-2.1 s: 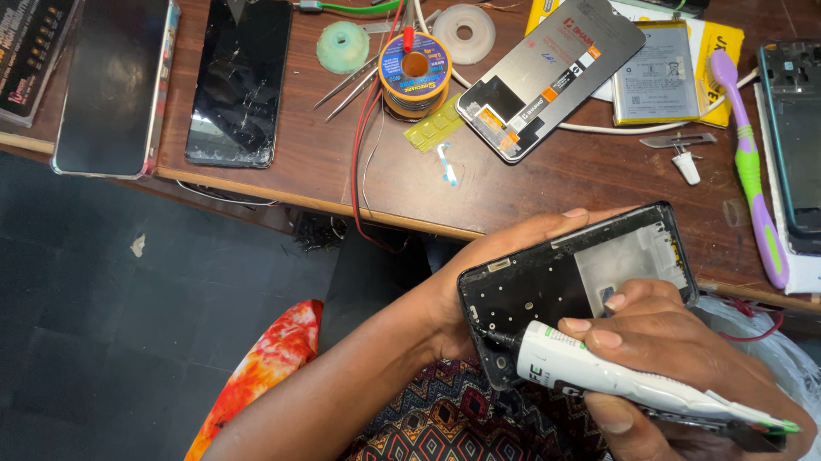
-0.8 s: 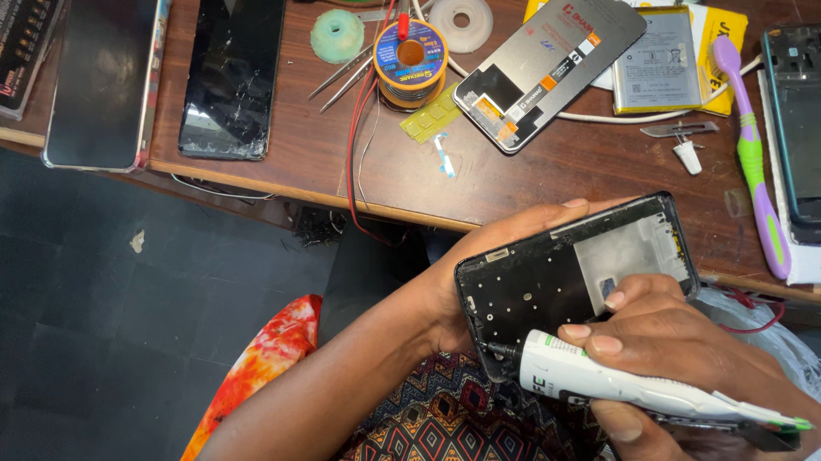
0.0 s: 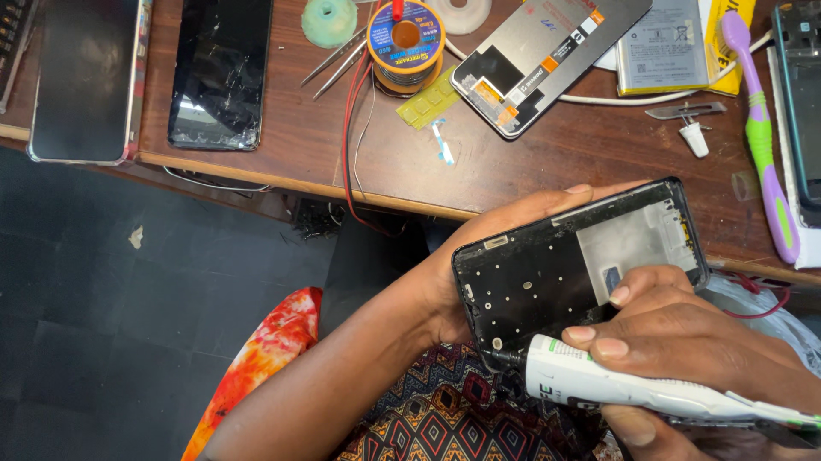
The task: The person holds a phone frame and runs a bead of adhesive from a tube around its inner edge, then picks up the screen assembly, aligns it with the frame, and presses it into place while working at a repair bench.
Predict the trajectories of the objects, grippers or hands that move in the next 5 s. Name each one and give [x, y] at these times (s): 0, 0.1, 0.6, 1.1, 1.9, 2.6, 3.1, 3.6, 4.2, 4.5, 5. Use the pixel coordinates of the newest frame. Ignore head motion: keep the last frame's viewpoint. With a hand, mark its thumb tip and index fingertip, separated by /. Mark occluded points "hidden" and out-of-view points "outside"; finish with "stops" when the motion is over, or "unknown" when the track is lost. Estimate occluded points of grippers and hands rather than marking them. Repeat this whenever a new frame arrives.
black phone frame: [579, 270] [578, 270] [581, 270] [580, 271] [580, 277] [581, 279] [584, 282] [585, 283] [585, 279] [575, 256] [558, 253]
white adhesive tube: [657, 397] [656, 397] [657, 398] [658, 396] [660, 345] [673, 325] [688, 356] [696, 348] [710, 345] [763, 361] [702, 423]
left hand: [569, 191]/[616, 223] [569, 190]/[613, 223] [570, 190]/[619, 226] [571, 192]/[618, 227] [582, 200]/[637, 209] [584, 201]/[638, 217] [601, 202]/[657, 201] [607, 210]/[659, 208] [610, 201]/[662, 210] [590, 191]/[651, 169] [574, 179]/[626, 170]
right hand: [599, 383]/[607, 347] [597, 383]/[605, 348] [603, 387]/[614, 355] [618, 397]/[611, 352] [637, 374]/[599, 321] [656, 356]/[621, 308] [660, 370]/[630, 325] [672, 353]/[648, 313] [693, 348]/[668, 310] [778, 377]/[763, 338] [668, 407]/[690, 370]

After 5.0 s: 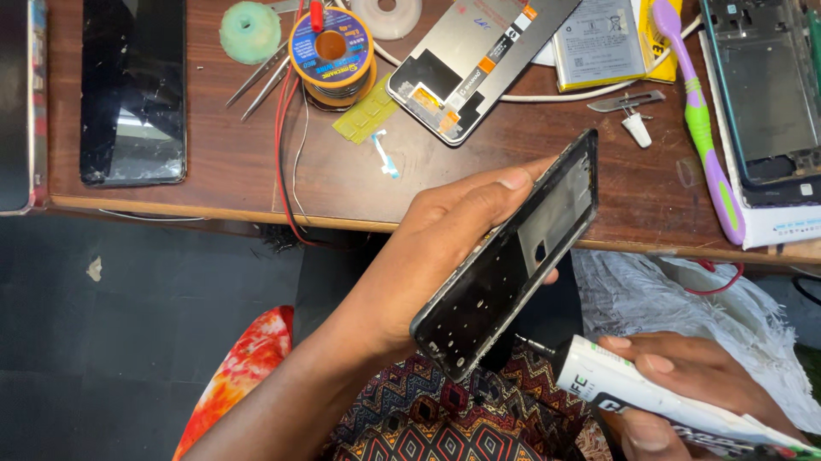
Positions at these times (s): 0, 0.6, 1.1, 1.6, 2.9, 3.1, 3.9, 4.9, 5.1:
black phone frame: [511, 257] [510, 260] [506, 260] [505, 260] [499, 261] [500, 262] [499, 262] stops
white adhesive tube: [667, 405] [646, 405] [646, 410] [647, 400] [650, 391] [651, 387] [654, 376] [658, 361] [661, 362]
left hand: [517, 183]/[570, 166] [517, 181]/[576, 166] [512, 184]/[567, 174] [514, 185]/[564, 176] [508, 189]/[560, 176] [508, 189]/[562, 176] [503, 188]/[560, 176] [496, 198]/[548, 181] [498, 199]/[550, 182]
right hand: [635, 392]/[651, 355] [616, 382]/[629, 353] [607, 380]/[622, 348] [614, 373]/[628, 344] [616, 369]/[632, 339] [616, 367]/[632, 339] [624, 355]/[639, 324] [633, 342]/[645, 316] [635, 343]/[647, 316]

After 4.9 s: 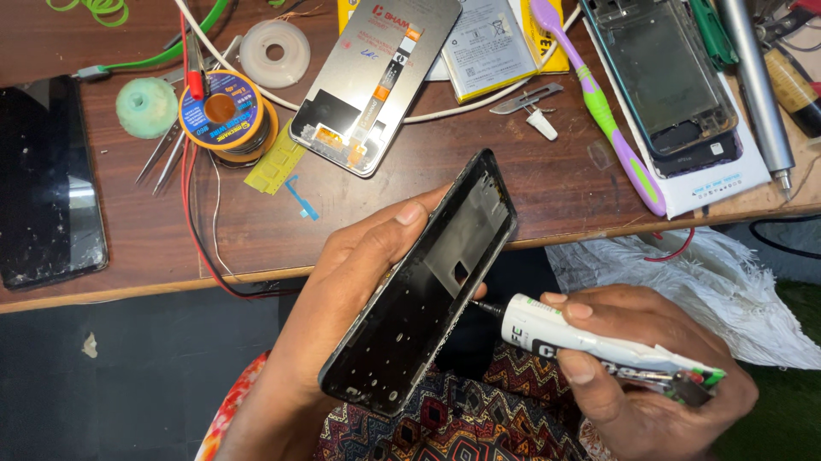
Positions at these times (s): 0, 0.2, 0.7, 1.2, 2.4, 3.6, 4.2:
white adhesive tube: [600, 350] [603, 350] [606, 345] [607, 335] [617, 314] [623, 294] [628, 290]
left hand: [404, 222]/[463, 190] [405, 223]/[465, 190] [419, 233]/[465, 188] [404, 224]/[466, 199] [404, 215]/[468, 199] stops
right hand: [573, 336]/[583, 306] [576, 336]/[585, 305] [579, 326]/[592, 295] [577, 317]/[592, 293] [588, 300]/[610, 289] [596, 286]/[614, 256] [600, 280]/[619, 252]

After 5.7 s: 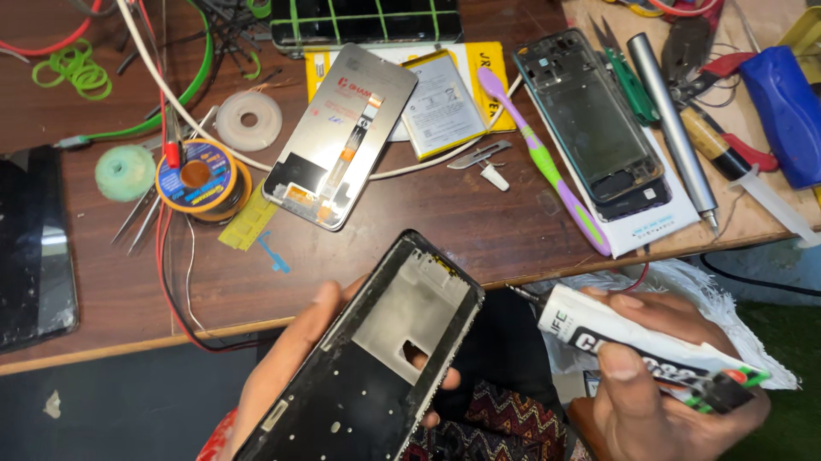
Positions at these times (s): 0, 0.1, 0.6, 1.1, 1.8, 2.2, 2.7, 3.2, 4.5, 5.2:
black phone frame: [363, 369] [357, 371] [368, 377] [367, 379] [365, 380] [366, 379] [366, 375] [371, 379] [388, 388] [395, 394]
white adhesive tube: [636, 351] [628, 361] [595, 367] [595, 376] [595, 380] [592, 377] [585, 369] stops
left hand: [325, 289]/[410, 273] [307, 292]/[403, 274] [344, 304]/[405, 278] [348, 299]/[412, 272] [347, 303]/[409, 280] [346, 305]/[406, 281] [350, 302]/[410, 280] [352, 305]/[411, 289] [377, 308]/[435, 292] [389, 311]/[446, 300]
right hand: [611, 340]/[626, 317] [602, 349]/[614, 324] [563, 349]/[577, 321] [557, 358]/[575, 323] [557, 363]/[574, 329] [553, 361]/[572, 327] [549, 356]/[567, 324] [547, 353]/[564, 320] [553, 352]/[568, 320] [552, 355]/[571, 321]

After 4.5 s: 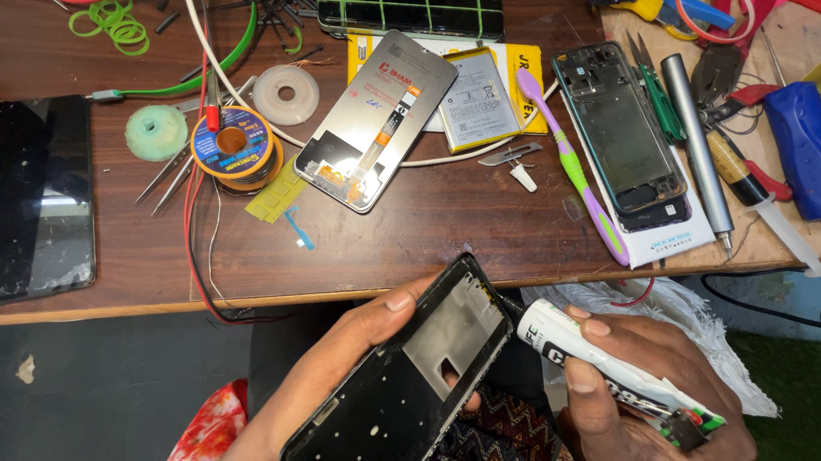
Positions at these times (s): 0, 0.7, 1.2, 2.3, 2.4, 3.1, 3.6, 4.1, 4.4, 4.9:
black phone frame: [403, 376] [411, 383] [414, 387] [425, 394] [425, 395] [400, 389] [402, 392] [406, 394] [403, 394] [388, 387]
white adhesive tube: [608, 370] [609, 370] [610, 369] [612, 366] [613, 365] [671, 376] [643, 382] [631, 383] [632, 384] [645, 396]
left hand: [402, 295]/[454, 287] [414, 298]/[465, 295] [419, 309]/[473, 303] [431, 320]/[484, 312] [431, 321]/[485, 313] [403, 290]/[480, 307] [395, 304]/[465, 301] [401, 303]/[466, 301] [399, 306]/[463, 305] [381, 304]/[443, 306]
right hand: [574, 353]/[590, 323] [574, 356]/[592, 325] [574, 354]/[593, 324] [578, 349]/[594, 319] [579, 349]/[596, 321] [638, 356]/[659, 331] [606, 366]/[625, 328] [594, 367]/[613, 332] [592, 369]/[615, 334] [599, 374]/[623, 338]

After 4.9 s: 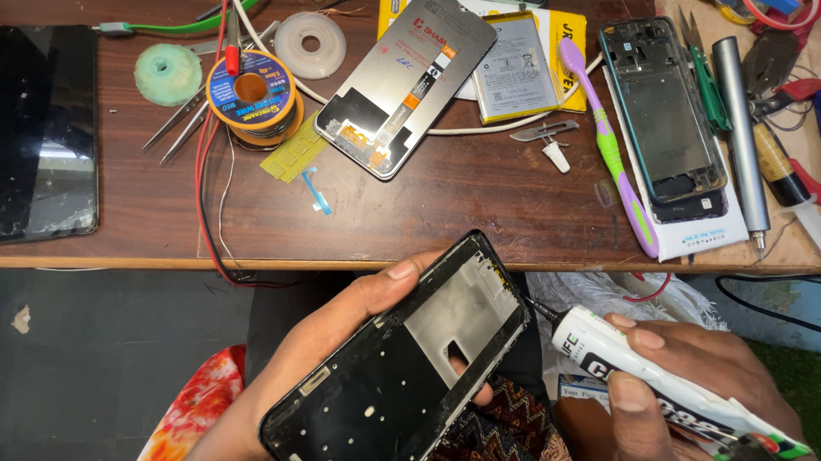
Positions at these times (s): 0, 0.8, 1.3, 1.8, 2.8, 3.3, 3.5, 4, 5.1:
black phone frame: [398, 364] [399, 363] [385, 356] [384, 351] [391, 357] [391, 360] [392, 360] [393, 360] [435, 277]
white adhesive tube: [665, 393] [652, 381] [658, 388] [664, 390] [657, 413] [656, 420] [650, 423] [643, 426] [702, 355]
left hand: [397, 277]/[459, 286] [397, 274]/[454, 276] [383, 267]/[439, 258] [384, 261]/[446, 259] [382, 271]/[458, 278] [375, 279]/[451, 283] [378, 278]/[448, 281] [367, 302]/[435, 276] [419, 189]/[466, 199]
right hand: [618, 368]/[645, 333] [612, 367]/[636, 331] [618, 369]/[643, 334] [616, 369]/[638, 338] [621, 410]/[621, 354] [648, 419]/[618, 372] [650, 423]/[616, 383] [638, 429]/[612, 384] [737, 331]/[691, 302]

